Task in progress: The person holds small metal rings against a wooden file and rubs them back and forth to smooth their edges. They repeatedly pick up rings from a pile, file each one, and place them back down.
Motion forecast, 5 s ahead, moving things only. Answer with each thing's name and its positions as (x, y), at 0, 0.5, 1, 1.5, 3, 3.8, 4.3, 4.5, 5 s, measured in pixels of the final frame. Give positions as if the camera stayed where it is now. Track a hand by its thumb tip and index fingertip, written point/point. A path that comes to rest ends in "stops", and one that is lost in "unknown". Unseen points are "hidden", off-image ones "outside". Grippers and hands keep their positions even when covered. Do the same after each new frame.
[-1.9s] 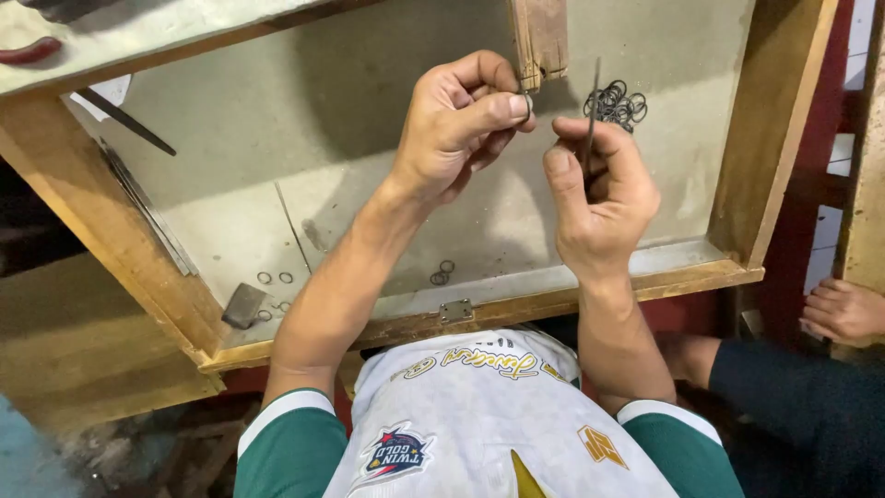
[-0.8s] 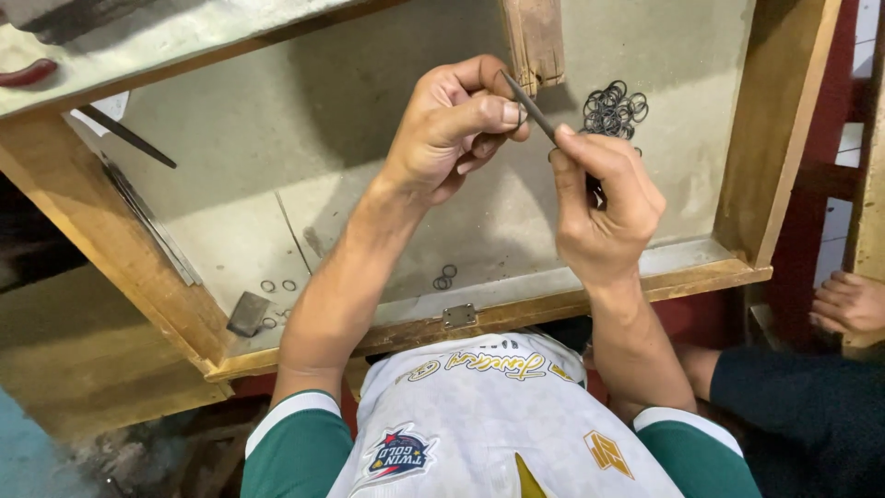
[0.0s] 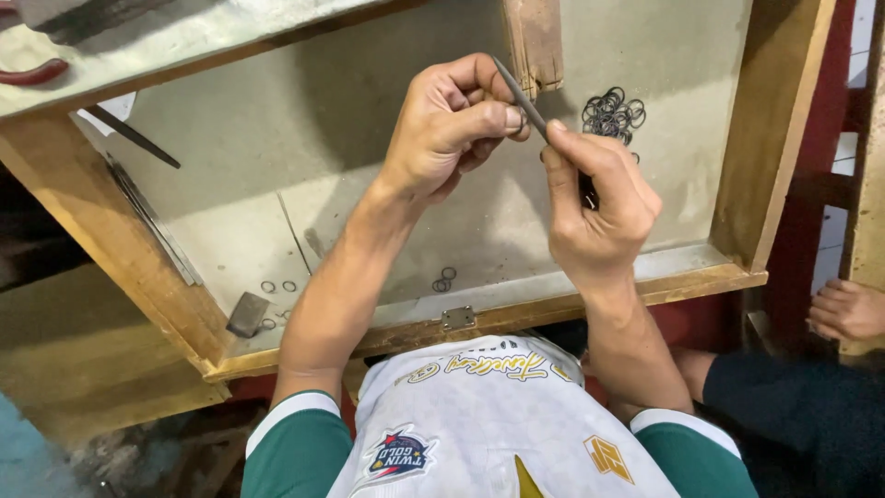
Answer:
slim metal hand file: (532, 113) (526, 105) (517, 81) (529, 112) (534, 81) (542, 92) (535, 113) (563, 133) (575, 130)
right hand: (555, 145)/(556, 131) (548, 140)/(551, 125) (547, 126)/(550, 113) (549, 142)/(553, 134) (551, 132)/(560, 117) (563, 137)/(569, 120) (561, 140)/(564, 127) (592, 154)/(587, 146) (597, 153)/(598, 142)

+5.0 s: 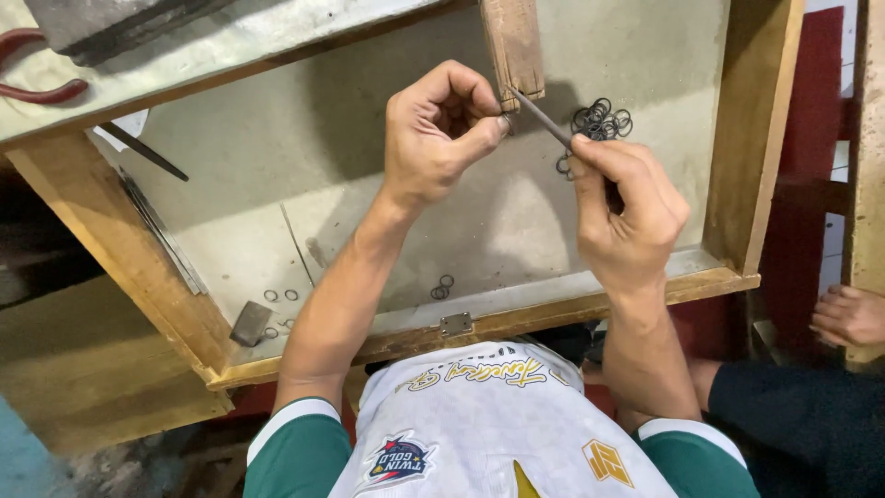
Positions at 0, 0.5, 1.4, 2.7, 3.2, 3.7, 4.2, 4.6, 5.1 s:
slim metal hand file: (557, 133) (562, 150) (570, 139) (563, 155) (581, 135) (572, 157) (548, 146) (536, 142) (520, 121)
small dark metal ring: (506, 123) (508, 121) (525, 151) (518, 157) (501, 119) (505, 125) stops
left hand: (504, 120)/(485, 118) (510, 118)/(489, 117) (524, 145)/(505, 135) (515, 159)/(503, 147) (501, 118)/(486, 113) (509, 121)/(490, 120) stops
right hand: (580, 154)/(580, 144) (584, 172)/(585, 165) (550, 156)/(562, 137) (525, 170)/(535, 173) (546, 156)/(553, 157) (548, 164)/(550, 169) (562, 171)/(560, 134) (551, 168)/(547, 154) (546, 150)/(535, 139)

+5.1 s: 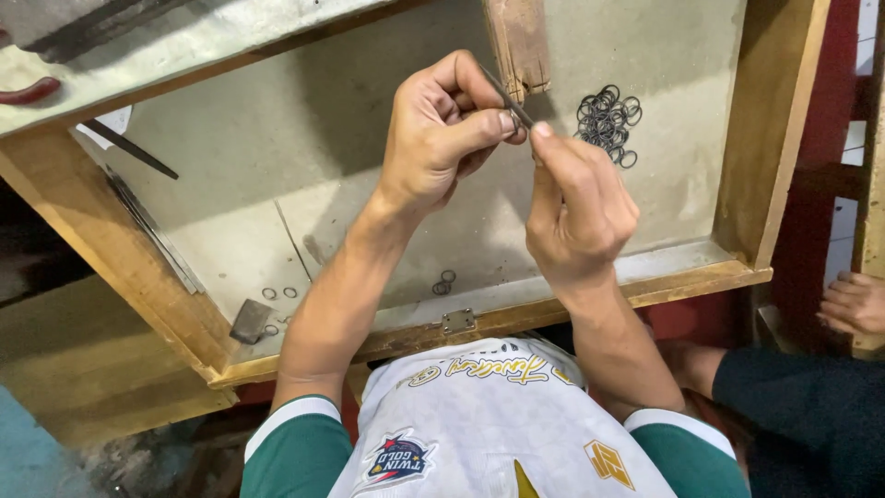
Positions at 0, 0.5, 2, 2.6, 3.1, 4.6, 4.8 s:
slim metal hand file: (523, 116) (522, 84) (564, 138) (517, 104) (525, 115) (574, 139) (520, 111)
right hand: (550, 146)/(539, 135) (552, 135)/(549, 118) (583, 170)/(578, 150) (554, 136)/(544, 117) (559, 148)/(549, 129) (590, 164)/(589, 155) (547, 137)/(544, 128)

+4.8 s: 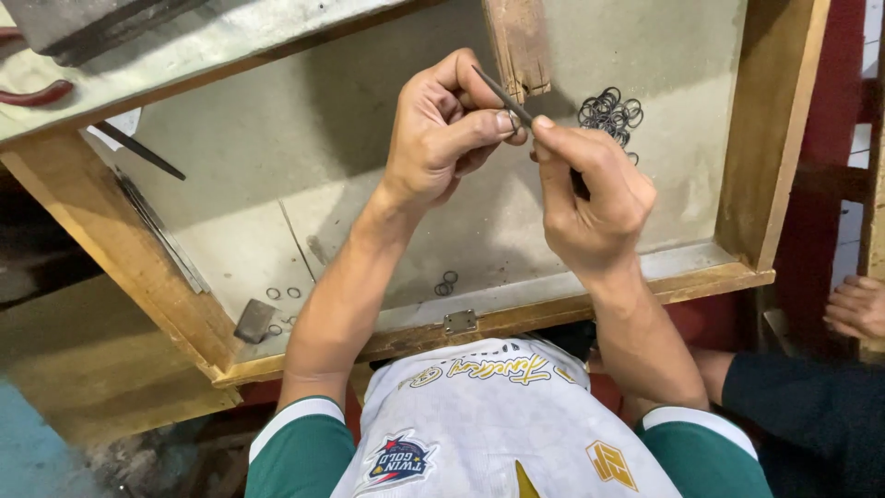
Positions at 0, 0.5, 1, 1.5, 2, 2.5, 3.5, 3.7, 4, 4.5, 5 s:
slim metal hand file: (520, 112) (545, 118) (568, 161) (575, 184) (606, 161) (578, 164) (579, 105) (579, 100) (552, 127) (551, 140) (534, 104)
small dark metal ring: (512, 122) (507, 122) (522, 207) (527, 242) (425, 291) (422, 293) (414, 297) stops
small dark metal ring: hidden hidden hidden hidden hidden (560, 174) (516, 140) (509, 135) (512, 119) stops
left hand: (514, 118)/(483, 114) (511, 117)/(481, 113) (522, 212)/(506, 192) (535, 250)/(496, 228) (434, 290)/(432, 274) (514, 228)/(511, 204) (494, 147)/(501, 141) (504, 130)/(488, 127) (509, 115)/(499, 110) (509, 118)/(502, 115) (508, 116)/(497, 118)
right hand: (547, 139)/(544, 129) (570, 134)/(562, 125) (545, 190)/(545, 187) (550, 219)/(541, 225) (609, 170)/(612, 159) (561, 170)/(570, 166) (522, 144)/(570, 122) (515, 148)/(565, 117) (524, 139)/(540, 133) (567, 163)/(571, 151) (559, 135)/(559, 124)

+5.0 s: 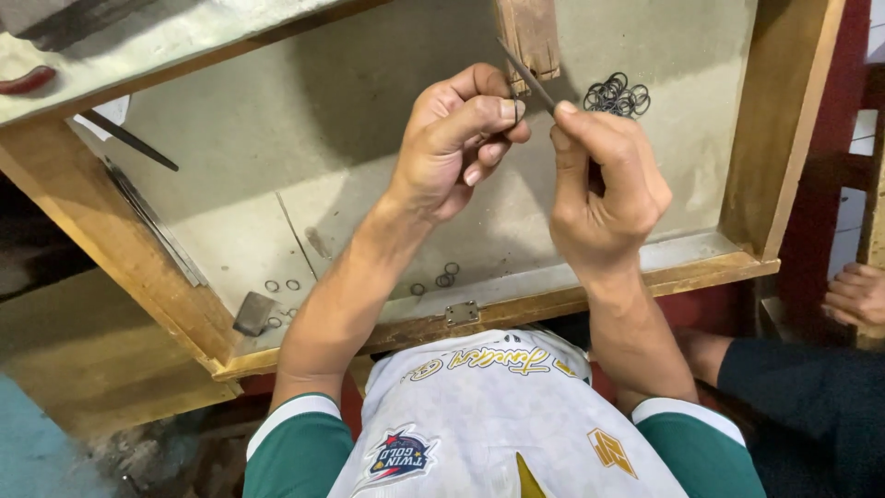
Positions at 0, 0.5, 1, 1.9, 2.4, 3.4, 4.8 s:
slim metal hand file: (541, 93) (537, 86) (532, 104) (536, 109) (558, 126) (537, 117) (536, 112)
right hand: (566, 125)/(567, 113) (561, 119)/(564, 105) (558, 134)/(556, 123) (561, 141)/(561, 132) (574, 155)/(580, 148) (557, 145)/(557, 142) (561, 145)/(559, 135)

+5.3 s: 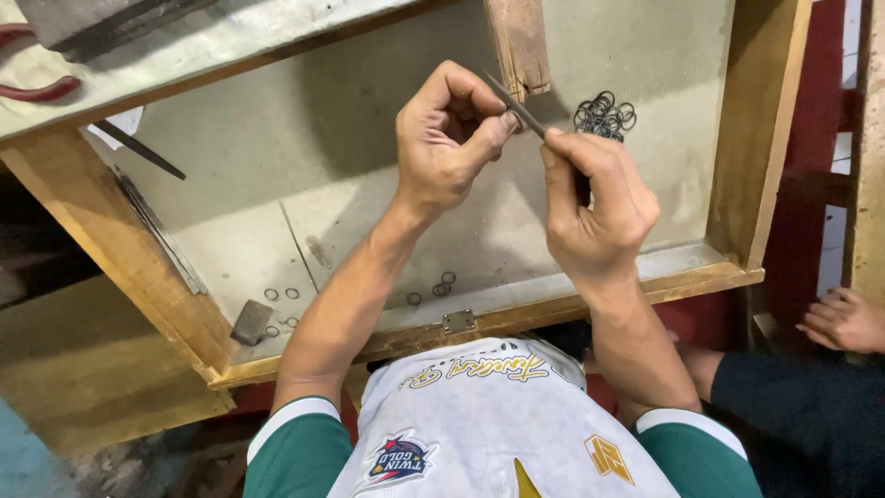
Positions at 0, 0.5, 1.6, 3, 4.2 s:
slim metal hand file: (530, 120) (524, 82) (540, 123) (539, 126) (524, 117)
right hand: (554, 145)/(554, 137) (552, 118)/(554, 108) (570, 144)/(566, 134) (557, 148)/(559, 137) (559, 141)/(548, 134)

